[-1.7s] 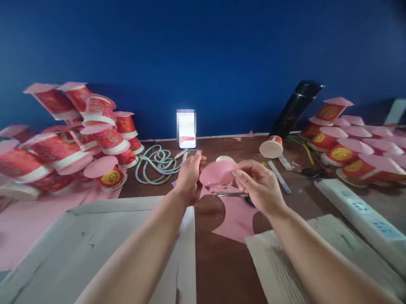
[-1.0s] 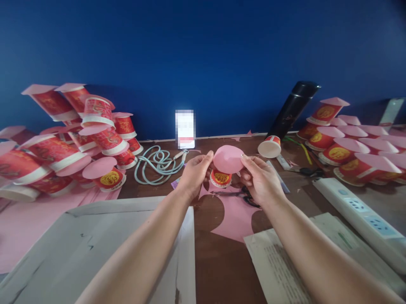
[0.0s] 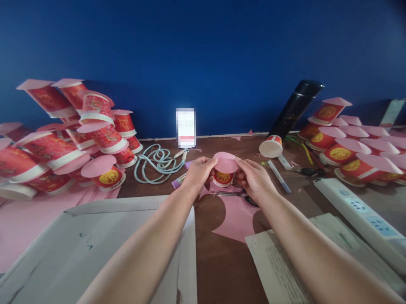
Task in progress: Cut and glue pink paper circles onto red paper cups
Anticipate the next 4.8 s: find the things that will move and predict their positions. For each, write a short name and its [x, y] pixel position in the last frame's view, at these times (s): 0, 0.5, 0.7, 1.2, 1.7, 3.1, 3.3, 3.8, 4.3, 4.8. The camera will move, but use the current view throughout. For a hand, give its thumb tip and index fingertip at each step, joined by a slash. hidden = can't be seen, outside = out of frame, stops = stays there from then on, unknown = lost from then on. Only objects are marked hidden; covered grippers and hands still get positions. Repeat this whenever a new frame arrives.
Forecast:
right hand: [234, 158]/[242, 167] [234, 158]/[241, 168] [233, 159]/[240, 168] [233, 161]/[239, 169] [234, 160]/[235, 163] [235, 160]/[227, 151] [241, 155]/[237, 146] [229, 163]/[233, 152] [231, 163]/[233, 154] [241, 164]/[243, 154]

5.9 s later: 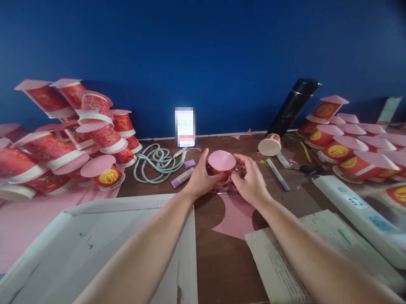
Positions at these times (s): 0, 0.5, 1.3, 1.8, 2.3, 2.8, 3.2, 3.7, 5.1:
left hand: [223, 174]/[207, 148] [224, 173]/[213, 144] [224, 173]/[220, 151] [222, 173]/[221, 152] [221, 173]/[222, 153] [222, 173]/[220, 152] [225, 175]/[225, 151] [225, 176]/[228, 153] [212, 168]/[218, 151]
right hand: [235, 172]/[235, 155] [242, 174]/[232, 152] [239, 172]/[229, 152] [234, 169]/[224, 151] stops

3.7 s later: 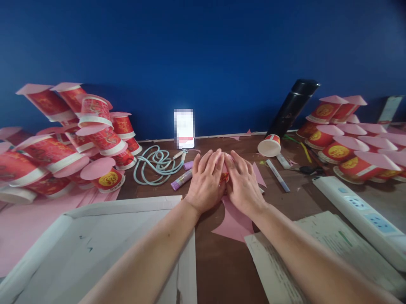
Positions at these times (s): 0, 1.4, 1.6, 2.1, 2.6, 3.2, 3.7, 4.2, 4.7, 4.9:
pink paper circle: [224, 165] [221, 160] [221, 160] [220, 159] [220, 158] [202, 160] [135, 154] [65, 147] [42, 203] [42, 203]
red paper cup: [225, 177] [221, 175] [221, 175] [218, 174] [218, 173] [199, 176] [140, 169] [85, 161] [67, 198] [67, 198]
left hand: [224, 177]/[227, 155] [211, 170]/[217, 152] [213, 170]/[217, 153] [222, 173]/[206, 145] [224, 173]/[202, 147] [206, 175]/[183, 149] unknown
right hand: [228, 177]/[223, 154] [232, 171]/[224, 151] [232, 171]/[223, 151] [236, 172]/[239, 147] [234, 174]/[235, 149] [235, 173]/[237, 150] [233, 174]/[234, 153] stops

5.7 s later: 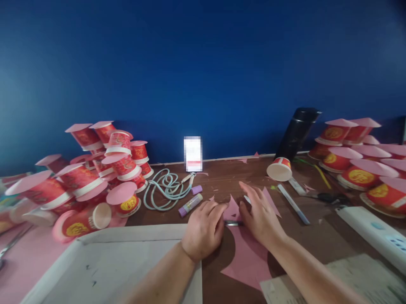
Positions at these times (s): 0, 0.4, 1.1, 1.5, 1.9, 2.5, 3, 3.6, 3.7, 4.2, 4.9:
red paper cup: [283, 160] [283, 160] [283, 160] [284, 162] [282, 160] [226, 190] [218, 198] [216, 195] [217, 197] [217, 198] [208, 195]
red paper cup: [279, 171] [279, 171] [279, 171] [280, 170] [276, 168] [240, 192] [225, 193] [227, 194] [229, 197] [232, 201] [228, 201]
left hand: [221, 217]/[229, 207] [225, 223]/[236, 214] [225, 224]/[236, 219] [224, 224]/[237, 220] [226, 222]/[236, 220] [222, 207]/[222, 192] [225, 207]/[218, 185] [223, 208]/[220, 188] [222, 211]/[222, 190] [226, 213]/[224, 191] [219, 212]/[222, 190]
right hand: [244, 201]/[240, 183] [245, 202]/[237, 187] [245, 203]/[234, 190] [266, 177]/[268, 164] [268, 173]/[273, 160] [242, 193]/[242, 189] [234, 203]/[232, 195] [233, 208]/[232, 208] [233, 210]/[233, 211] [234, 213]/[231, 215] [235, 213]/[231, 214]

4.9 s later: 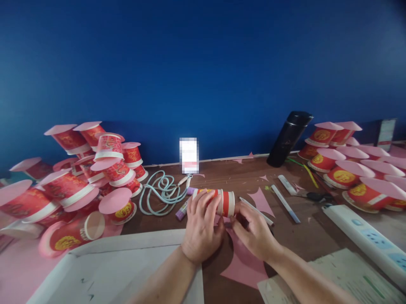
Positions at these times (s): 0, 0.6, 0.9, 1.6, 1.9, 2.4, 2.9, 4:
red paper cup: [207, 201] [191, 191] [155, 191] [146, 202] stops
red paper cup: [225, 203] [226, 199] [224, 202] [226, 194] [226, 193] [221, 199] [216, 205] [219, 208]
purple glue stick: [183, 210] [183, 210] [183, 210] [183, 210] [194, 205] [193, 198] [199, 204] [209, 214]
left hand: [217, 217]/[221, 197] [204, 206]/[206, 188] [175, 195]/[176, 180] [193, 200]/[192, 197] [196, 204]/[190, 200] [193, 199]/[189, 193] [199, 203]/[197, 189] [206, 209]/[206, 201]
right hand: [233, 218]/[230, 219] [234, 210]/[237, 216] [233, 211]/[240, 219] [237, 206]/[239, 213] [237, 205]/[237, 208] [235, 203]/[233, 205] [226, 209]/[221, 208] [232, 212]/[229, 198]

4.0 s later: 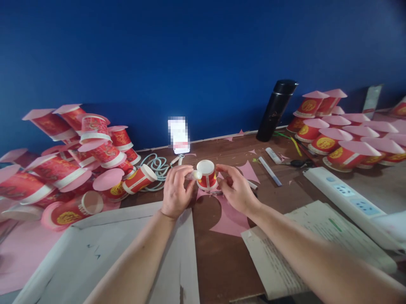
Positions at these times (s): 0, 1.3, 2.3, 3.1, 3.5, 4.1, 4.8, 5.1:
purple glue stick: [192, 176] [224, 190] [227, 192] [224, 191] [222, 192] [185, 179] [192, 171] [194, 173]
left hand: [195, 178]/[194, 170] [204, 188]/[212, 180] [206, 191]/[213, 181] [205, 190]/[212, 178] [204, 191]/[213, 182] [191, 181]/[189, 176] [210, 177]/[193, 158] [211, 177]/[201, 162]
right hand: [219, 179]/[216, 168] [216, 189]/[210, 180] [215, 189]/[210, 183] [216, 187]/[209, 182] [214, 189]/[209, 184] [228, 166]/[227, 168] [217, 164]/[219, 164] [219, 165]/[219, 165]

